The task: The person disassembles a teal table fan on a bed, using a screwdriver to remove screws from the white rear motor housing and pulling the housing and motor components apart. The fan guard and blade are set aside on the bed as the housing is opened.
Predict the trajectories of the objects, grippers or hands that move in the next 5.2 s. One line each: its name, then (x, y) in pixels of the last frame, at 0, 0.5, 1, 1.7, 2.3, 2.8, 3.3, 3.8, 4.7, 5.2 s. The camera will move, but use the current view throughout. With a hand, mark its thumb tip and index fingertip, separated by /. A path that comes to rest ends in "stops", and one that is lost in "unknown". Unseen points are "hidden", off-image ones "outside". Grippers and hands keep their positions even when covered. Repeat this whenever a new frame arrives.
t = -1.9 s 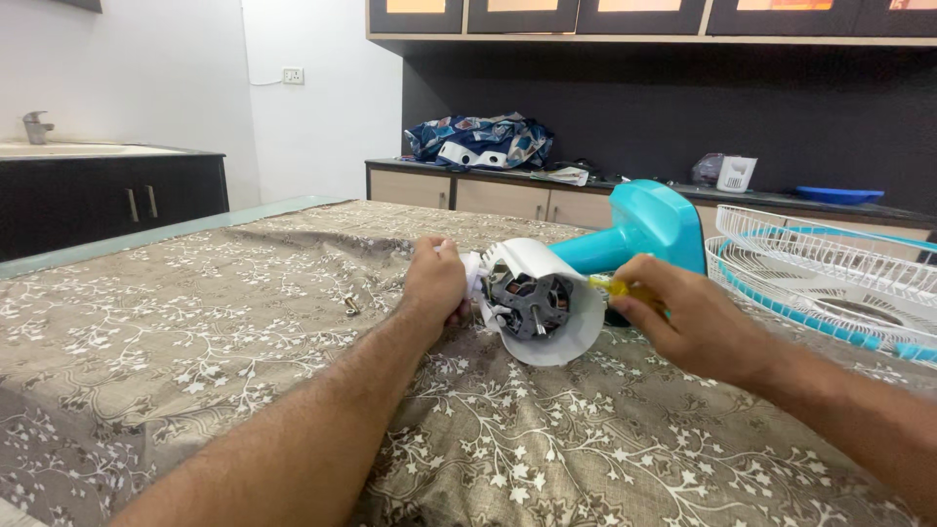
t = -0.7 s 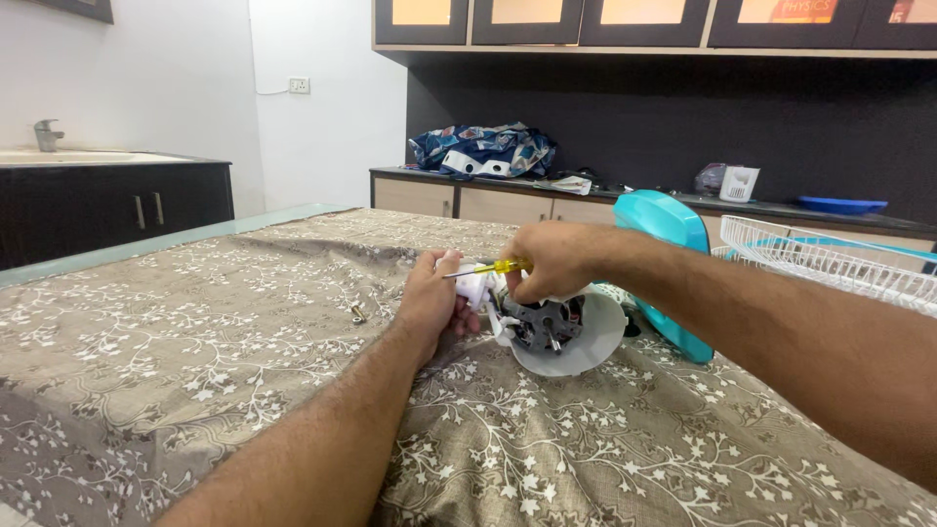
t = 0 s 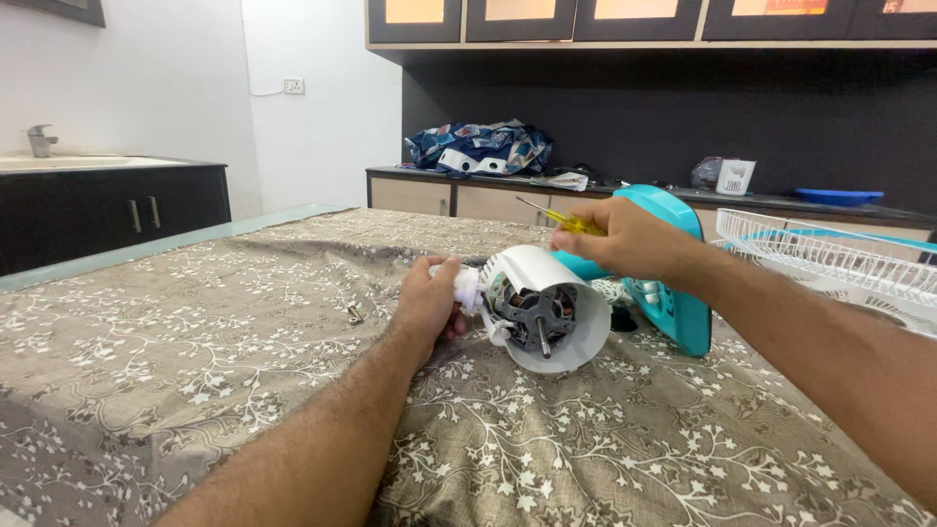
yellow-handled screwdriver: (568, 222) (575, 264) (601, 249) (605, 256) (594, 260) (600, 257) (602, 253) (605, 261) (509, 268) (501, 281)
white motor housing: (545, 300) (545, 299) (555, 294) (552, 296) (545, 293) (550, 294) (551, 292) (545, 292) (551, 318) (554, 326)
metal fan motor: (536, 315) (536, 312) (559, 306) (550, 306) (543, 301) (549, 302) (548, 298) (548, 311) (540, 321) (551, 331)
white plastic neck joint: (466, 287) (466, 286) (488, 288) (472, 278) (466, 276) (473, 277) (465, 267) (462, 304) (466, 299) (464, 293)
teal fan base: (662, 263) (663, 251) (669, 242) (667, 239) (653, 234) (649, 234) (646, 229) (617, 225) stops
left hand: (453, 262)/(456, 269) (456, 265)/(457, 266) (489, 274)/(476, 266) (472, 262)/(470, 259) (462, 258)/(458, 255) (461, 257)/(459, 256) (444, 238)/(446, 227) (440, 279)/(463, 275) (484, 332)/(479, 297) (482, 322)/(477, 284)
right hand: (556, 246)/(558, 254) (562, 292)/(559, 258) (591, 269)/(595, 264) (589, 271)/(600, 275) (577, 271)/(598, 282) (590, 269)/(611, 276) (593, 268)/(614, 271) (592, 290)/(610, 282) (511, 297)/(507, 284) (510, 323)/(500, 280)

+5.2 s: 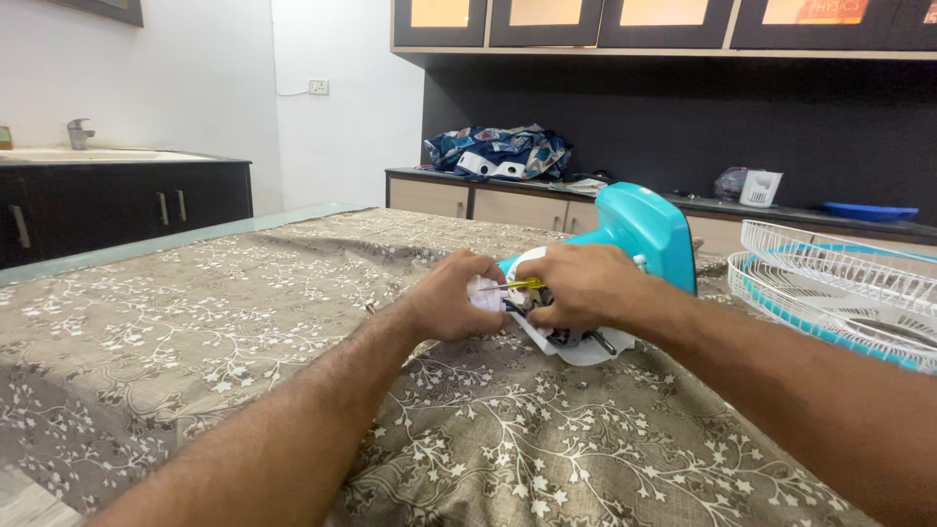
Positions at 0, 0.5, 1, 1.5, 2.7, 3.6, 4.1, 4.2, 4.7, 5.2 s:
yellow-handled screwdriver: (523, 284) (512, 296) (508, 297) (508, 297) (538, 300) (648, 241) (643, 297) (642, 296) (654, 295) (641, 289)
white motor housing: (574, 331) (573, 336) (575, 337) (574, 339) (604, 336) (597, 297) (591, 292) (591, 292) (589, 293) (576, 289)
metal fan motor: (571, 335) (571, 337) (569, 339) (568, 339) (604, 336) (599, 318) (595, 316) (593, 313) (592, 312) (574, 298)
white plastic neck joint: (485, 294) (484, 291) (481, 298) (482, 295) (503, 320) (494, 305) stops
left hand: (502, 324)/(498, 286) (501, 326)/(501, 287) (496, 325)/(487, 304) (502, 326)/(488, 295) (481, 330)/(482, 306) (462, 281)/(461, 273) (464, 319)/(450, 302) (454, 312)/(436, 295) (505, 322)/(513, 287) (561, 334)/(529, 285)
right hand: (530, 325)/(521, 282) (517, 322)/(519, 301) (516, 328)/(513, 297) (516, 326)/(517, 297) (545, 328)/(548, 302) (624, 244)/(629, 263) (619, 299)/(628, 293) (620, 293)/(623, 293) (633, 290)/(633, 303) (618, 291)/(619, 287)

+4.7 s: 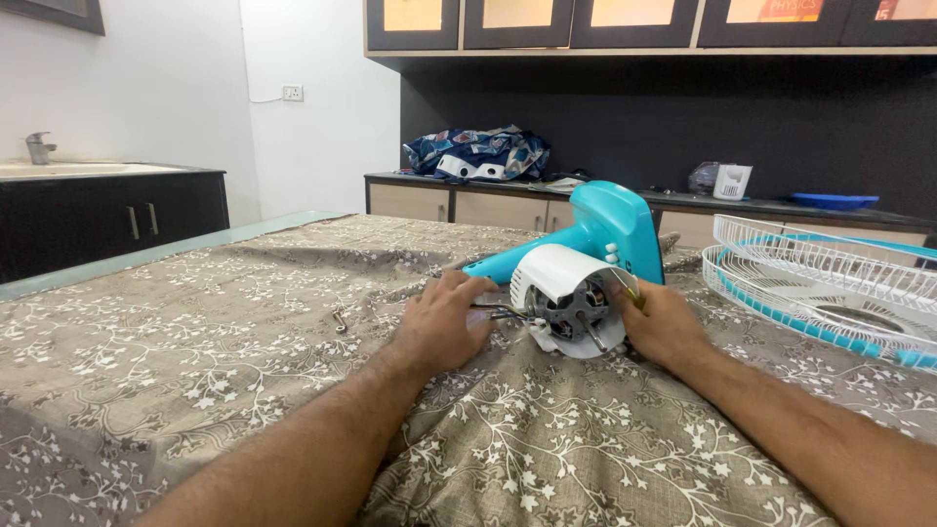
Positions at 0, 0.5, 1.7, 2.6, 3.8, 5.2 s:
yellow-handled screwdriver: (631, 291) (618, 285) (621, 286) (605, 277) hidden (616, 275)
white motor housing: (568, 291) (555, 288) (545, 288) (546, 282) (553, 289) (556, 289)
metal fan motor: (572, 310) (554, 297) (551, 307) (557, 291) (563, 306) (559, 302)
left hand: (486, 324)/(494, 288) (541, 333)/(509, 286) (499, 297)/(477, 294) (528, 297)/(516, 305) (537, 301)/(535, 305) (525, 289)/(518, 306)
right hand: (610, 287)/(611, 299) (596, 288)/(597, 285) (599, 293)/(596, 303) (599, 287)/(598, 286) (586, 271)/(597, 316) (592, 268)/(581, 268)

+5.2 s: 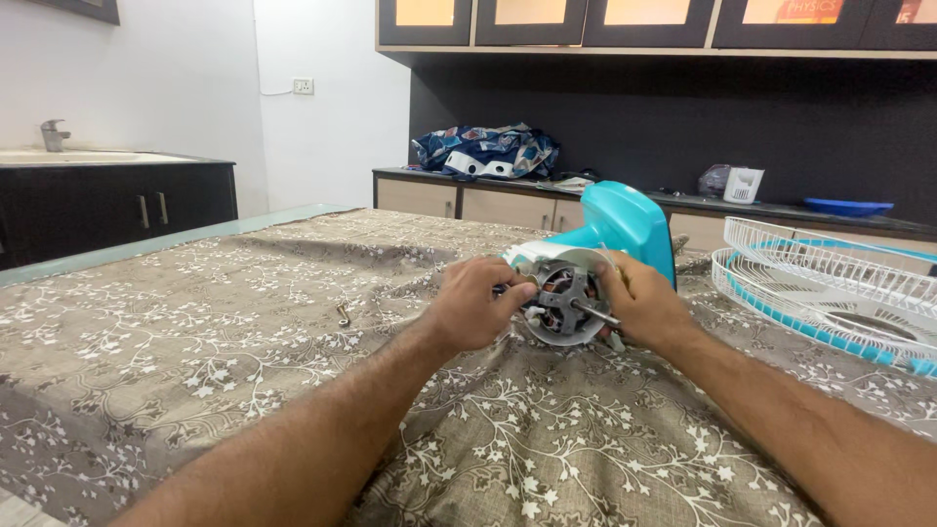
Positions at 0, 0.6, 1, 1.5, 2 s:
metal fan motor: (564, 300) (552, 290) (570, 294) (567, 292) (550, 280)
left hand: (530, 287)/(522, 303) (516, 278)/(501, 301) (539, 283)/(527, 304) (536, 282)/(528, 297) (523, 277)/(512, 298)
right hand: (598, 267)/(586, 266) (593, 267)/(589, 261) (609, 263)/(606, 261) (595, 264)/(596, 272) (590, 280)/(579, 279)

